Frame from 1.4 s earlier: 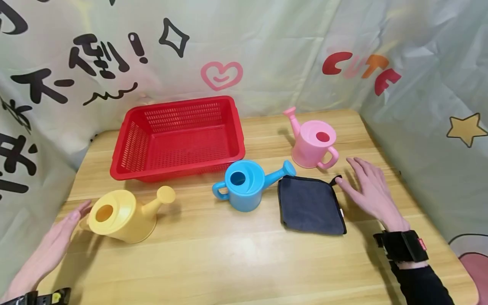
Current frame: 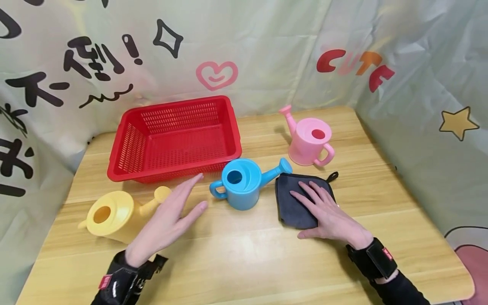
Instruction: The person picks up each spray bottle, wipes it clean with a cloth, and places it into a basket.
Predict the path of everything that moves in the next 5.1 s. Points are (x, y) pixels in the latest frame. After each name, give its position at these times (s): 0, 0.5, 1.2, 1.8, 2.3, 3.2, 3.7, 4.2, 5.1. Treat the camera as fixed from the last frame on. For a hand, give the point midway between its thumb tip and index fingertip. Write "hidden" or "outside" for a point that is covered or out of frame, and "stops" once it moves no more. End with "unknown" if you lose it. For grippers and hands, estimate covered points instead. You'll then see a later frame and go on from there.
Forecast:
blue watering can: (242, 183) (241, 186) (241, 176) (237, 159) (244, 162) (234, 148) (224, 144) (231, 148) (233, 150)
dark gray cloth: (303, 200) (302, 197) (305, 177) (265, 163) (280, 159) (272, 147) (263, 145) (266, 145) (272, 144)
left hand: (208, 191) (229, 203) (221, 190) (237, 186) (252, 197) (245, 189) (227, 182) (223, 187) (229, 187)
right hand: (299, 215) (303, 207) (315, 171) (262, 168) (274, 158) (262, 156) (257, 155) unknown

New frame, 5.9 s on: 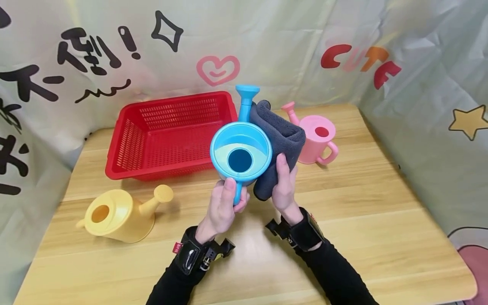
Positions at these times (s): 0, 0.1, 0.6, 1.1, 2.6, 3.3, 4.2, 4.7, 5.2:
blue watering can: (241, 152) (239, 151) (239, 156) (233, 155) (246, 158) (239, 157) (230, 156) (248, 162) (248, 162)
dark gray cloth: (280, 144) (281, 144) (280, 149) (273, 148) (282, 144) (270, 137) (271, 149) (275, 138) (278, 138)
left hand: (237, 198) (237, 199) (249, 203) (251, 201) (248, 206) (245, 210) (251, 205) (263, 214) (252, 212)

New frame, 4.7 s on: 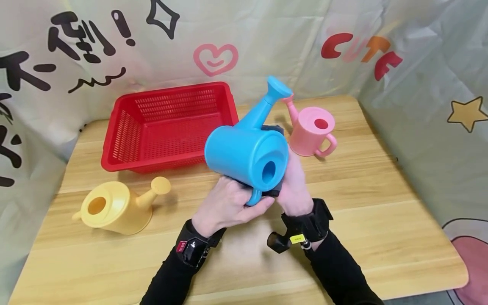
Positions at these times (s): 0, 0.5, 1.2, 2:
blue watering can: (246, 154) (247, 154) (245, 152) (231, 146)
dark gray cloth: (274, 130) (277, 130) (274, 129) (270, 150)
left hand: (262, 207) (250, 204) (254, 202) (213, 193)
right hand: (282, 141) (273, 138) (275, 139) (266, 124)

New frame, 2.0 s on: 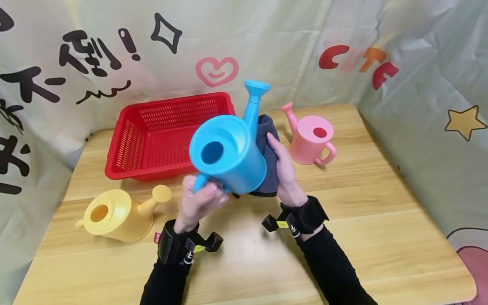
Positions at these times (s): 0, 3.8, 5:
blue watering can: (228, 154) hidden (223, 182)
dark gray cloth: (268, 158) (239, 162) hidden
right hand: (264, 132) (245, 159) unknown

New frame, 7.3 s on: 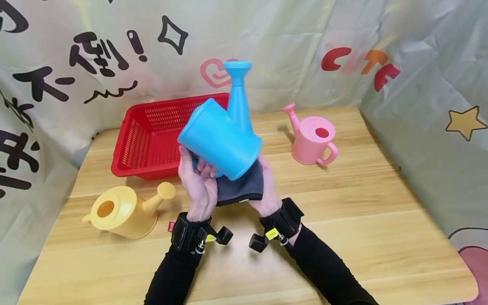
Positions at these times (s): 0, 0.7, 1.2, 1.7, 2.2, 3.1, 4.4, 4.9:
blue watering can: (220, 140) (230, 144) (201, 133) (205, 126) (199, 130) (225, 141) (220, 140) (233, 143)
dark gray cloth: (242, 186) (239, 180) (237, 176) (251, 154) (238, 159) (257, 157) (252, 165) (264, 160)
left hand: (192, 153) (199, 153) (177, 154) (192, 153) (228, 160) (240, 179) (241, 181) (244, 187)

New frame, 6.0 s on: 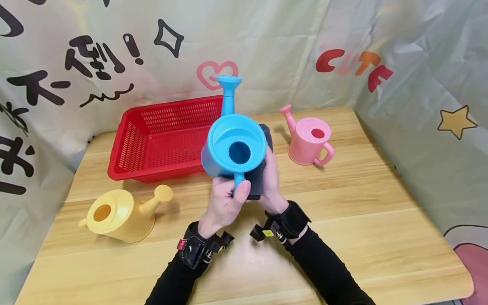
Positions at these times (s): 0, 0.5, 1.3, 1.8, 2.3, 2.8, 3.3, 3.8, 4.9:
blue watering can: (234, 147) (229, 142) (226, 144) (232, 144) (216, 142) (236, 146) (226, 144) (211, 141) (216, 142)
dark gray cloth: (258, 176) (256, 170) (249, 179) (253, 173) (245, 173) (262, 166) (254, 165) (245, 166) (250, 164)
left hand: (245, 194) (228, 189) (238, 190) (234, 189) (236, 184) (241, 190) (239, 187) (232, 180) (230, 182)
right hand: (260, 136) (259, 134) (254, 142) (259, 138) (250, 148) (268, 133) (261, 142) (252, 148) (259, 145)

